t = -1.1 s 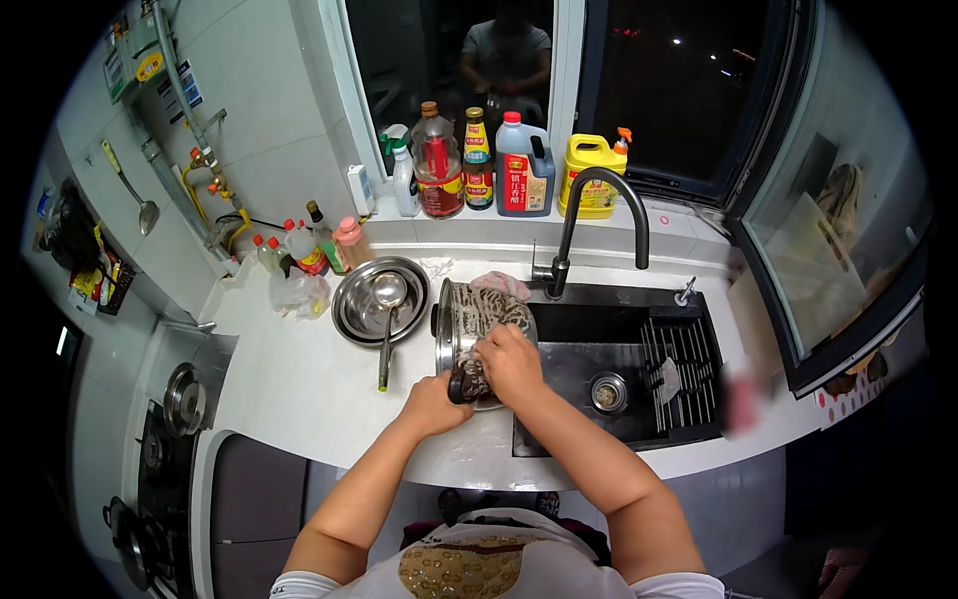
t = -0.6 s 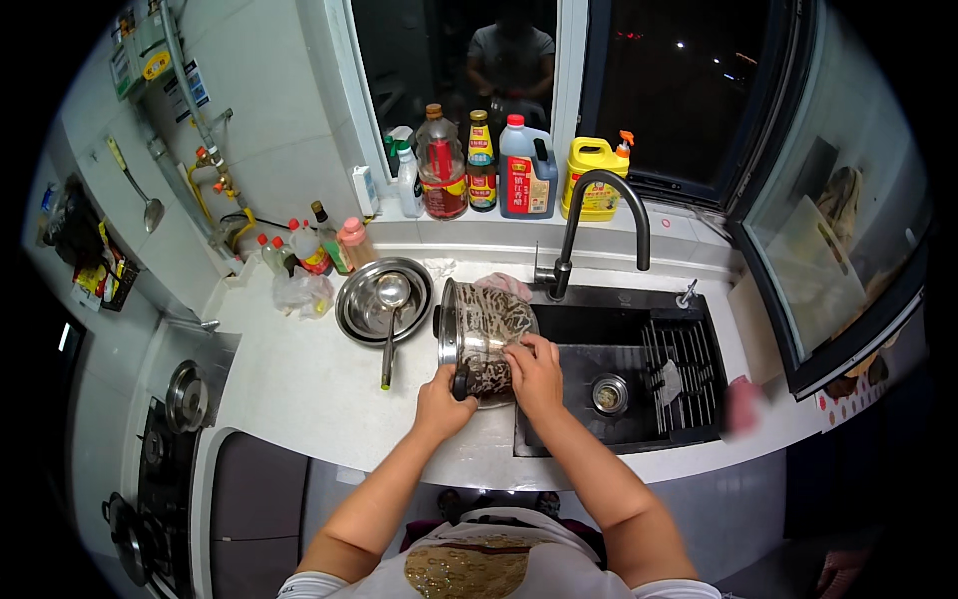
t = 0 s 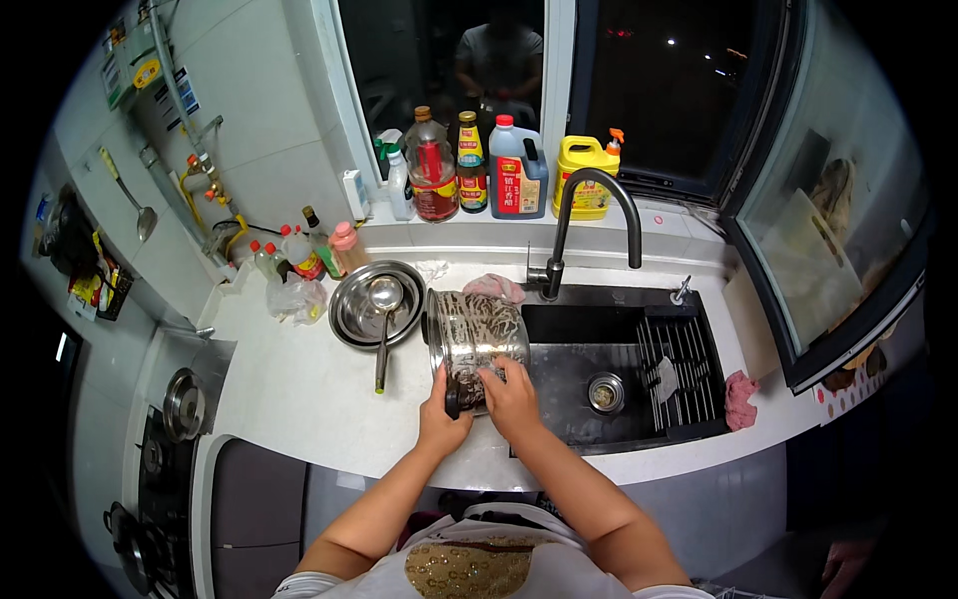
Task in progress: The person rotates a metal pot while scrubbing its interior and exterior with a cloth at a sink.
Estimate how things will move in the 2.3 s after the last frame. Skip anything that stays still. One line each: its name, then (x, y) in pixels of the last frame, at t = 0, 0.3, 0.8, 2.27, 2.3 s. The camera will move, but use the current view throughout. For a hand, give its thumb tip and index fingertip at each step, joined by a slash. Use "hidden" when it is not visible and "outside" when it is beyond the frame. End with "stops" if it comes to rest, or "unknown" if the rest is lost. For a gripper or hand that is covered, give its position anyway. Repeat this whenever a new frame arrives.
small gray scrubbing cloth: (495, 371) (482, 362) (488, 381) (499, 336) (497, 340)
right hand: (485, 376)/(483, 366) (481, 369)/(483, 362) (477, 390)/(478, 381) (496, 357)/(495, 330) (493, 362)/(494, 335)

